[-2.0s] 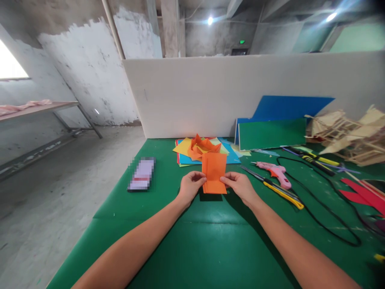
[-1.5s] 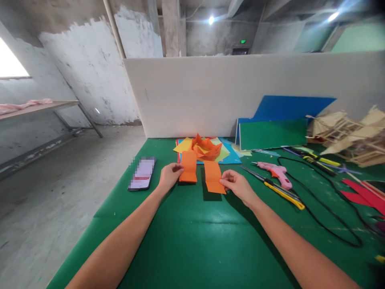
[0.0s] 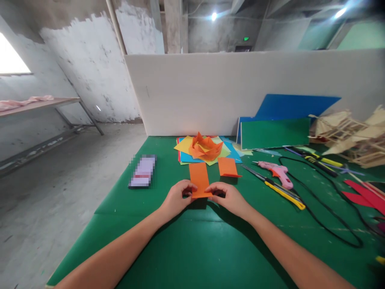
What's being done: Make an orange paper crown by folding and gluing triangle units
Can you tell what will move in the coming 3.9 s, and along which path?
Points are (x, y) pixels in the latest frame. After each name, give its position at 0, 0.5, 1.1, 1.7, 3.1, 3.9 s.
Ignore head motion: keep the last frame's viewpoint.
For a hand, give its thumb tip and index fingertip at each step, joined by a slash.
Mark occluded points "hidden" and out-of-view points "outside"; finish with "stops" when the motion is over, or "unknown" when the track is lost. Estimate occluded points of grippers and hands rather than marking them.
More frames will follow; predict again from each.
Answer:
left hand: (196, 197)/(197, 192) (201, 193)/(195, 197) (202, 191)/(190, 190) (205, 194)/(191, 184) (204, 194)/(191, 183) (200, 193)/(189, 182)
right hand: (210, 197)/(206, 193) (206, 191)/(213, 194) (206, 191)/(215, 193) (206, 191)/(214, 193) (204, 195)/(214, 184) (207, 191)/(214, 182)

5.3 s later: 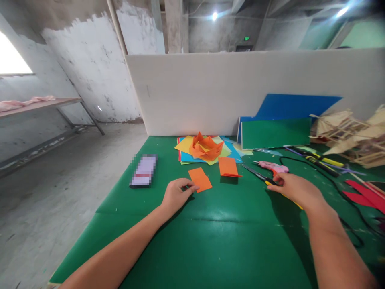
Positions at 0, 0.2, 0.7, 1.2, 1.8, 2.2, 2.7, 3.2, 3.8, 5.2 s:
yellow utility knife: (269, 184) (269, 184) (266, 180) (241, 190) (239, 190) (238, 189) (229, 190) (224, 192) stops
left hand: (198, 186)/(195, 190) (196, 184)/(196, 187) (119, 154)/(115, 151) (200, 190)/(204, 187) (198, 190)/(201, 190) (198, 190)/(201, 191) (195, 188)/(203, 188) (198, 191)/(205, 191) stops
right hand: (267, 185)/(277, 184) (267, 184)/(273, 181) (258, 178)/(260, 174) (238, 194)/(235, 188) (235, 192)/(230, 184) (235, 192)/(228, 184) (234, 191)/(223, 187) (229, 192)/(218, 191) (229, 193)/(217, 192) (230, 196)/(221, 196)

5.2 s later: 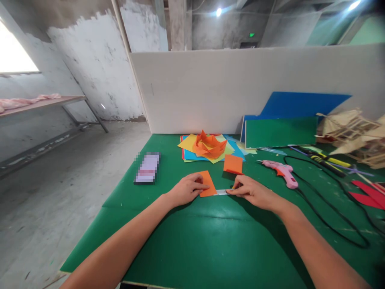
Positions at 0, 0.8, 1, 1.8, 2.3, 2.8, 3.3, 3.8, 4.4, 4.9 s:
yellow utility knife: (229, 192) (229, 192) (225, 193) (224, 194) (221, 194) (220, 194) (220, 195) (223, 197) (244, 192) (244, 192)
left hand: (203, 189)/(210, 189) (202, 189)/(210, 189) (202, 189)/(210, 189) (201, 188)/(210, 188) (198, 187)/(210, 189) (198, 187)/(210, 189) (198, 186)/(209, 188) (198, 186)/(209, 189) (206, 196)/(209, 182) (203, 189)/(211, 179)
right hand: (234, 193)/(225, 194) (234, 195)/(225, 194) (233, 195)/(222, 193) (231, 196)/(220, 192) (229, 197)/(218, 194) (229, 197)/(217, 194) (229, 197)/(217, 195) (233, 197)/(222, 194) (240, 184)/(237, 183) (242, 176)/(238, 177)

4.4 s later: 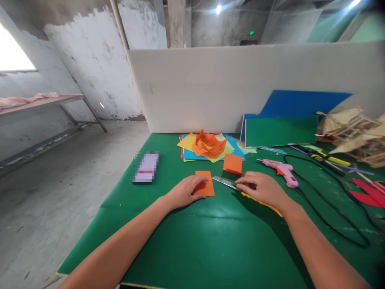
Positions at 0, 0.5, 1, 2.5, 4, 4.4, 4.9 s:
yellow utility knife: (244, 192) (254, 196) stops
orange paper piece: (205, 183) (204, 178) (194, 172) (180, 168) stops
orange paper square: hidden hidden hidden (183, 204) (174, 234) stops
orange paper piece: hidden hidden hidden (215, 172) (208, 186) stops
left hand: (205, 196)/(208, 182) (203, 189)/(210, 179) (202, 187)/(202, 180) (192, 199)/(185, 202) (207, 194)/(210, 192) stops
right hand: (240, 184)/(237, 183) (242, 175)/(238, 176) (243, 176)/(239, 176) (234, 182)/(224, 180) (215, 193)/(211, 190) (216, 195)/(211, 193) (214, 202)/(210, 202)

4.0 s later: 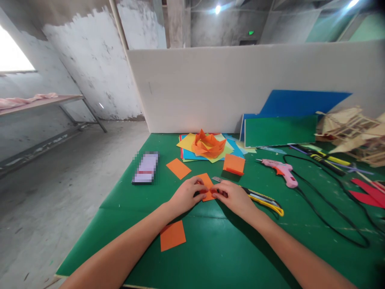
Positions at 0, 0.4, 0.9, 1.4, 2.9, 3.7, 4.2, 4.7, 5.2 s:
yellow utility knife: (256, 197) (256, 197) (256, 197) (256, 197) (234, 188) (227, 194) (227, 196) (222, 199) (220, 204)
left hand: (206, 195)/(209, 193) (205, 194)/(210, 193) (205, 193)/(209, 195) (205, 194)/(208, 195) (209, 202)/(210, 187) (204, 189)/(209, 192) stops
right hand: (214, 194)/(210, 191) (215, 195)/(211, 194) (213, 203)/(209, 203) (209, 209)/(203, 208) (234, 191)/(226, 186) (232, 197)/(222, 193) (232, 199)/(223, 199) (228, 200)/(219, 200) (226, 205)/(219, 206)

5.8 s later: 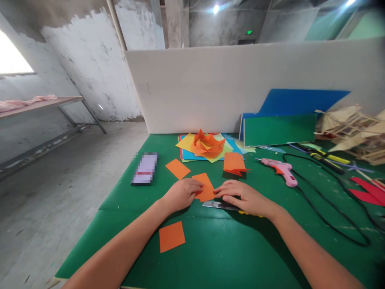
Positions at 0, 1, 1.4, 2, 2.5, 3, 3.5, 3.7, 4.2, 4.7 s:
orange paper piece: (204, 187) (185, 169) stops
orange paper strip: hidden hidden hidden (208, 178) (206, 174) (209, 175) (209, 175) (208, 175) (207, 175) (213, 172)
left hand: (197, 191)/(205, 194) (195, 191)/(194, 176) (201, 193)/(204, 182) (206, 198)/(206, 177) (205, 187)/(198, 189) (209, 190)/(200, 192) (208, 188)/(197, 185) (212, 190)/(201, 180) (213, 192)/(204, 180) (209, 190)/(201, 179)
right hand: (223, 198)/(215, 198) (249, 171)/(238, 163) (253, 170)/(247, 170) (227, 179)/(223, 180) (215, 184)/(218, 178) (213, 187)/(215, 189) (212, 186)/(217, 190) (211, 186)/(214, 190) (210, 187)/(213, 191) (215, 183)/(218, 187)

